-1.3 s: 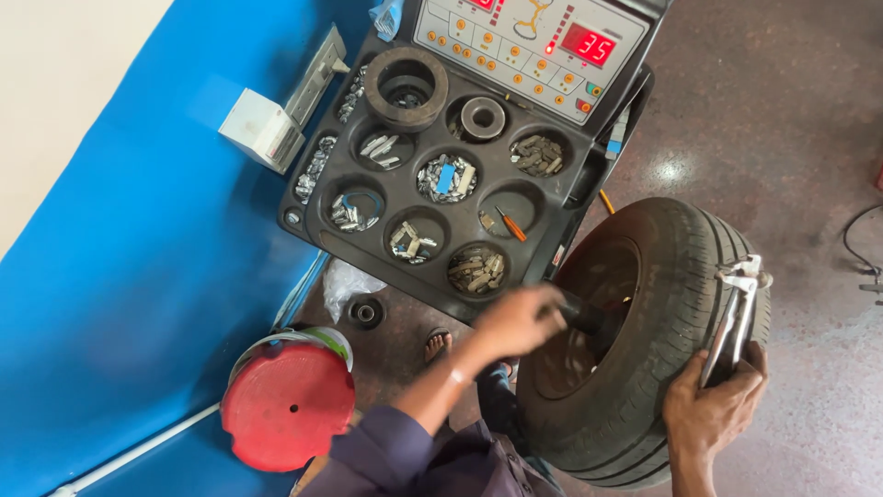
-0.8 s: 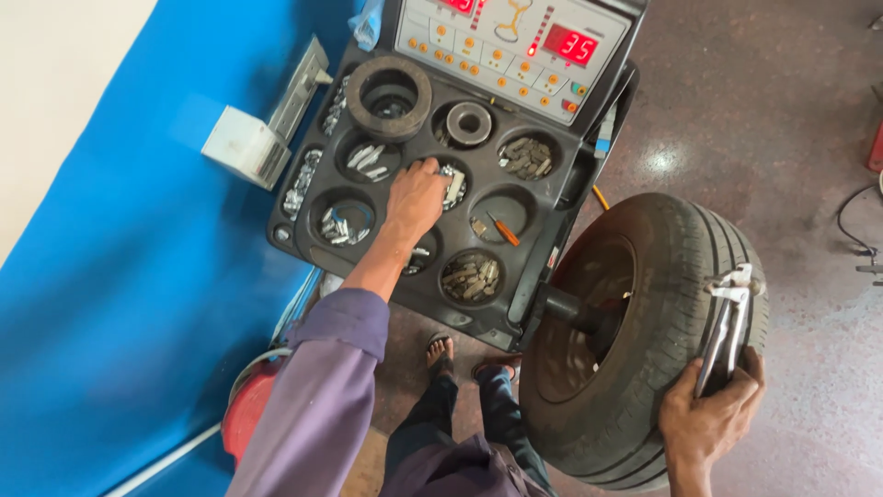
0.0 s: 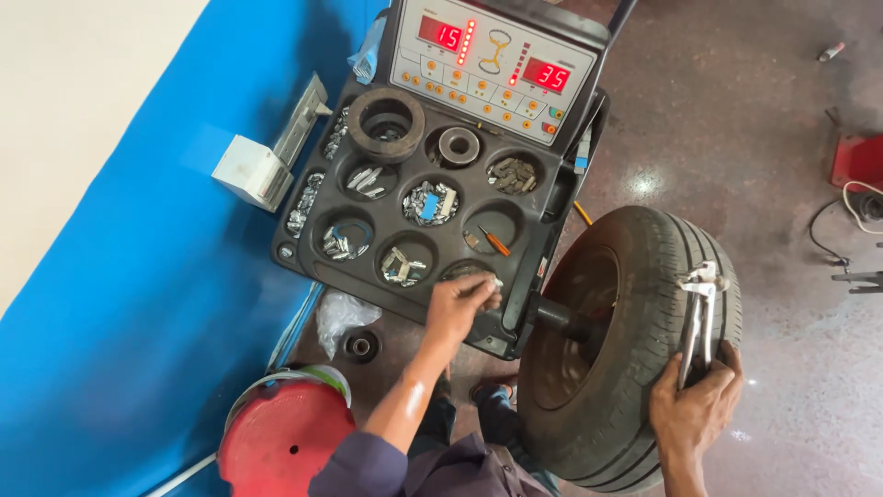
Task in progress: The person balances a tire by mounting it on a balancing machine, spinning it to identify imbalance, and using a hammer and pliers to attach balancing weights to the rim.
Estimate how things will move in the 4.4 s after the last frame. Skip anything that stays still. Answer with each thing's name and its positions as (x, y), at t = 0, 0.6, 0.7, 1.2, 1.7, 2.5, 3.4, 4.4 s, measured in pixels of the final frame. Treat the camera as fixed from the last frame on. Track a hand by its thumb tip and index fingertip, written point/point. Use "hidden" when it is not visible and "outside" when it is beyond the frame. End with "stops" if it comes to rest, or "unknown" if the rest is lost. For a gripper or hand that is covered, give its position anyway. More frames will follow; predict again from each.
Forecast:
metal wheel-weight hammer pliers: (700, 313) (599, 327) (590, 320) (576, 310) (576, 313) (600, 309) (649, 229) (584, 258)
small silver wheel weight: (497, 283) (575, 317) (579, 319) (570, 318) (571, 320) (575, 324) (597, 300) (598, 306)
left hand: (491, 282)/(496, 276) (564, 317)/(570, 312) (568, 319)/(574, 314) (571, 321)/(575, 319) (570, 324)/(573, 320) (570, 326)/(569, 324) (593, 304)/(589, 301) (595, 310)/(579, 315)
right hand: (675, 359)/(705, 367) (565, 375)/(577, 368) (561, 377)/(575, 364) (564, 376)/(568, 362) (551, 366)/(551, 362) (592, 365)/(583, 353) (667, 292)/(658, 270) (612, 250)/(586, 251)

